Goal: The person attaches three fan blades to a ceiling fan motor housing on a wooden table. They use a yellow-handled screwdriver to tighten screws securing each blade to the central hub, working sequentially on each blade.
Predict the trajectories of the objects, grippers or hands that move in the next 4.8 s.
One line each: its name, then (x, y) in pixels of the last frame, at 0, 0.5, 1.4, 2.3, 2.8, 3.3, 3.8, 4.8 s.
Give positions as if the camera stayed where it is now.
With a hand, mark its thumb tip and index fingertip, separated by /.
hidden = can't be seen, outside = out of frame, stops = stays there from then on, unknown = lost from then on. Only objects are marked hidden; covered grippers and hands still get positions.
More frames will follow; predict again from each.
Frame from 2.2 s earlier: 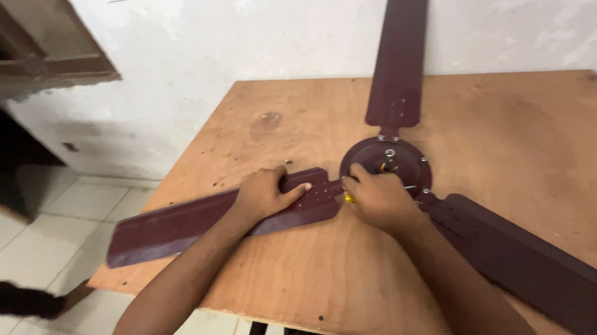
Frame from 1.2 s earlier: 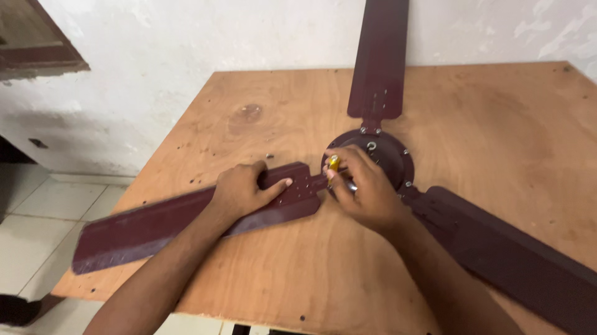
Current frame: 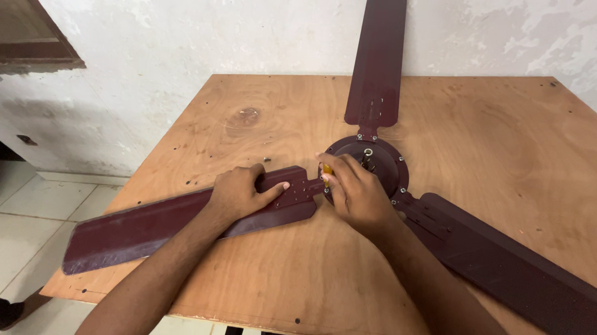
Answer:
yellow-handled screwdriver: (327, 174) (327, 175) (326, 174) (338, 166) (354, 164) (352, 167) (349, 191) hidden
small silver screw: hidden hidden hidden (261, 173) (261, 173) (274, 172) (293, 170) (303, 195)
left hand: (285, 189)/(259, 187) (286, 190)/(258, 187) (286, 189)/(260, 187) (235, 174)/(218, 163) (245, 190)/(250, 173) (275, 175)/(273, 170) (286, 169)/(292, 160) (296, 193)/(290, 157)
right hand: (330, 175)/(321, 155) (330, 177)/(320, 152) (324, 177)/(321, 155) (332, 165)/(343, 148) (347, 165)/(358, 144) (343, 169)/(352, 150) (343, 182)/(337, 177) (310, 197)/(306, 190)

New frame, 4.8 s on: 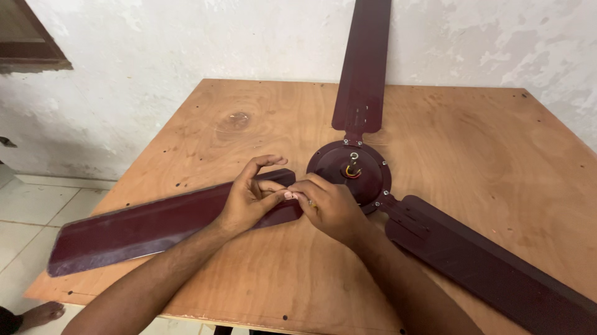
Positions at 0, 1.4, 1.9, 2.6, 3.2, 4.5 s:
left hand: (283, 192)/(278, 157) (268, 180)/(250, 189) stops
right hand: (296, 195)/(293, 189) (312, 188)/(307, 179) (314, 185)/(306, 172) (314, 184)/(308, 174) (305, 180)/(313, 176) (315, 183)/(315, 178)

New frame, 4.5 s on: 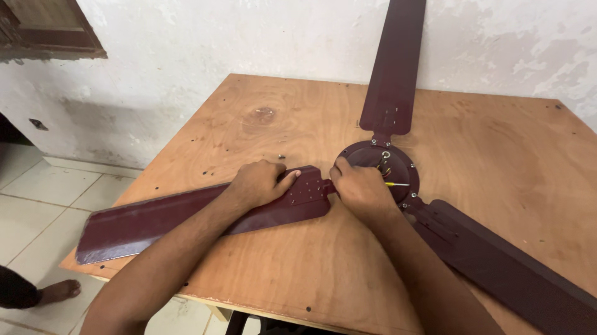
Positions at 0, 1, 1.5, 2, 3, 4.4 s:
yellow-handled screwdriver: (385, 183) (392, 186) (387, 182) (386, 182) (391, 182) (364, 167)
left hand: (297, 175)/(277, 184) (296, 176)/(277, 186) (295, 176)/(277, 184) (295, 175)/(277, 183) (298, 175)/(280, 182) (323, 194)/(326, 168)
right hand: (342, 181)/(341, 176) (340, 174)/(337, 169) (339, 186)/(337, 179) (327, 180)/(338, 176) (334, 179)/(338, 172) (353, 163)/(351, 158)

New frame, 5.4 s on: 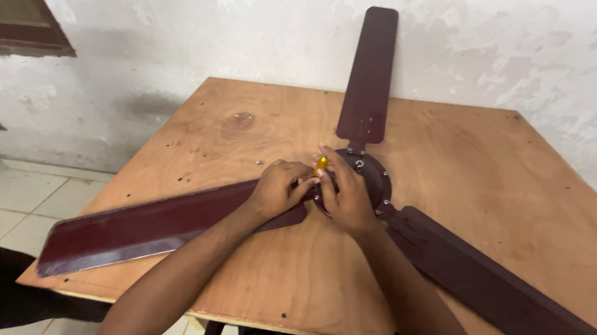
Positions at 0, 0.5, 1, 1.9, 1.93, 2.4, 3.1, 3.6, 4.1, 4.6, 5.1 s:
right hand: (321, 172)/(322, 144) (323, 171)/(322, 143) (317, 173)/(322, 146) (315, 170)/(319, 153) (314, 169)/(320, 154) (318, 168)/(320, 146) (311, 162)/(327, 152) stops

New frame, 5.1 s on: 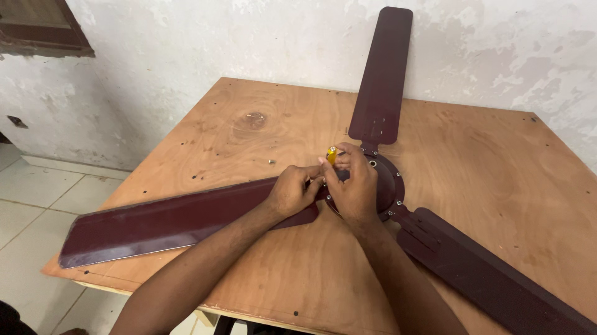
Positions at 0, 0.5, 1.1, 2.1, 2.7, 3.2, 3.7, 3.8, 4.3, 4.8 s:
left hand: (322, 180)/(328, 174) (325, 180)/(323, 174) (326, 181)/(326, 173) (326, 181)/(327, 174) (324, 180)/(318, 173) (325, 180)/(324, 174) (327, 181)/(327, 172) (325, 182)/(328, 174) (325, 181)/(327, 173) (323, 196)/(327, 183)

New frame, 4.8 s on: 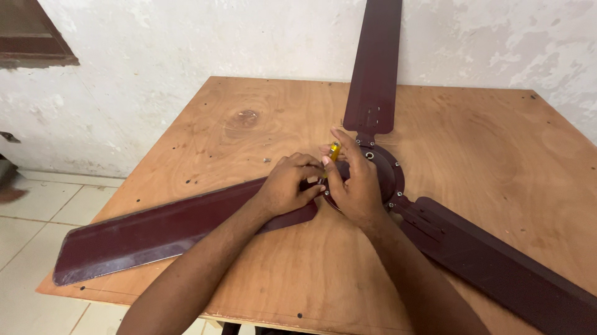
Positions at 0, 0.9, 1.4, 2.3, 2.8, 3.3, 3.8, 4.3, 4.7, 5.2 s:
left hand: (322, 190)/(325, 176) (326, 225)/(326, 217) (326, 189)/(328, 185) (329, 189)/(320, 180) (329, 188)/(325, 177) (329, 188)/(326, 177) (328, 193)/(322, 176) (319, 200)/(325, 185) stops
right hand: (327, 158)/(333, 127) (334, 165)/(339, 143) (326, 172)/(331, 154) (322, 169)/(328, 145) (330, 163)/(335, 136) (331, 163)/(331, 137) (325, 168)/(328, 136) (327, 165)/(331, 142) (326, 165)/(330, 137) (332, 162)/(335, 138)

